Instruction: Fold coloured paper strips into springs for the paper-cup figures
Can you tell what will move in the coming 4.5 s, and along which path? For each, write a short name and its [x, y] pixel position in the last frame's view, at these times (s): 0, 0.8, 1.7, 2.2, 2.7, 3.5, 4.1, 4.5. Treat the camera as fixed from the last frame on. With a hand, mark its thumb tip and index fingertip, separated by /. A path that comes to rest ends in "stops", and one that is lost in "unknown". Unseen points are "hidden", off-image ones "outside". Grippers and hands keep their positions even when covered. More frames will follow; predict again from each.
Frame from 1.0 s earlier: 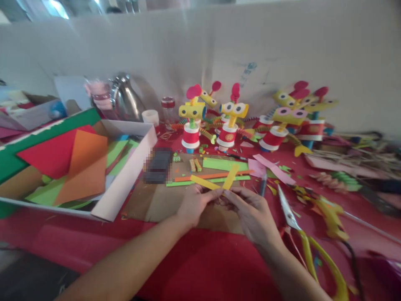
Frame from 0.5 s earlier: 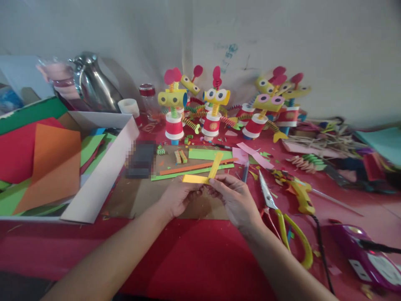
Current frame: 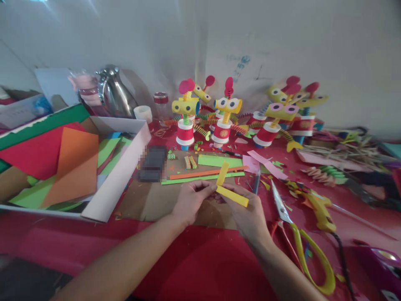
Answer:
yellow paper strips joined in a V: [221, 187] [218, 189] [220, 190] [218, 190] [217, 188] [216, 184] [233, 181] [239, 179]
left hand: [220, 185]/[219, 190] [222, 188]/[218, 189] [223, 189]/[220, 190] [224, 191]/[216, 196] [223, 189]/[216, 196] [219, 185]/[218, 195] [215, 187]/[218, 189] [163, 149]/[167, 142]
right hand: [219, 192]/[217, 185] [222, 192]/[216, 190] [222, 191]/[222, 198] [220, 192]/[221, 199] [218, 192]/[219, 194] [218, 190]/[217, 189] [229, 185]/[231, 189] [239, 181]/[241, 183]

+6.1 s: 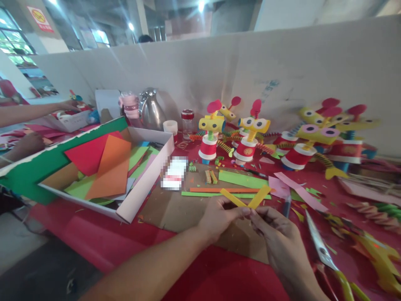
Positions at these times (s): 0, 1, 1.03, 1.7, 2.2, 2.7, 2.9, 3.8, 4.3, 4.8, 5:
left hand: [254, 210]/[251, 208] [248, 209]/[247, 218] [248, 209]/[247, 217] [247, 213]/[247, 221] [250, 211]/[254, 229] [251, 208]/[252, 218] [250, 206]/[248, 218] [254, 206]/[250, 217] [249, 203]/[243, 210] [252, 208]/[245, 205] [254, 207]/[245, 206]

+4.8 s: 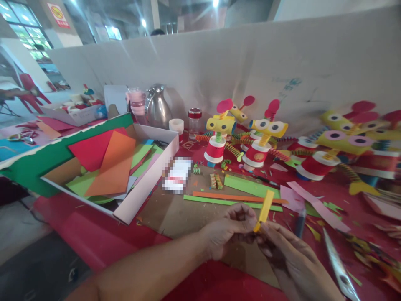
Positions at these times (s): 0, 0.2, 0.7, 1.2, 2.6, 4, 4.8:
left hand: [264, 225]/[255, 219] [267, 224]/[254, 220] [265, 225]/[252, 217] [262, 221]/[252, 220] [263, 220]/[259, 219] [258, 224]/[262, 245] [262, 231]/[258, 250]
right hand: [262, 228]/[259, 227] [258, 233]/[259, 226] [255, 237]/[256, 223] [260, 239]/[250, 224] [257, 233]/[258, 223] [258, 225]/[257, 228] [262, 227]/[262, 235]

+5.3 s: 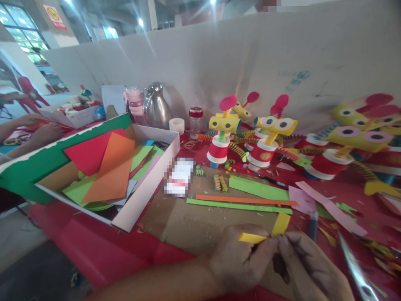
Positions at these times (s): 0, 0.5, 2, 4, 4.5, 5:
yellow paper strips joined in a V: [273, 237] [279, 242] [273, 230] [267, 226] [267, 227] [271, 231]
left hand: [279, 242]/[279, 267] [286, 240]/[277, 266] [276, 228]/[267, 243] [270, 227]/[267, 241] [268, 227]/[267, 241] [270, 231]/[268, 248]

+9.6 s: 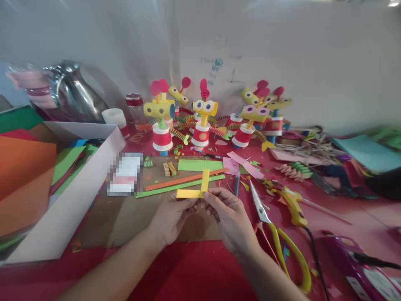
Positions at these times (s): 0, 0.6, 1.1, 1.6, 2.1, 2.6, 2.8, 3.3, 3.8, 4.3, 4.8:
left hand: [201, 195]/[200, 193] [203, 198]/[203, 198] [201, 194]/[198, 193] [200, 191]/[195, 195] [195, 192]/[191, 197] [199, 194]/[196, 196] [203, 197]/[201, 198] [202, 198]/[195, 201] [205, 197]/[203, 202] [202, 198]/[202, 202] [201, 197]/[199, 204]
right hand: [205, 192]/[204, 194] [202, 197]/[201, 192] [201, 198]/[196, 193] [198, 199]/[196, 196] [197, 199]/[196, 199] [199, 198]/[199, 198] [203, 199]/[204, 203] [200, 196]/[200, 203] [202, 198]/[205, 202] [201, 197]/[204, 201] [198, 200]/[200, 199]

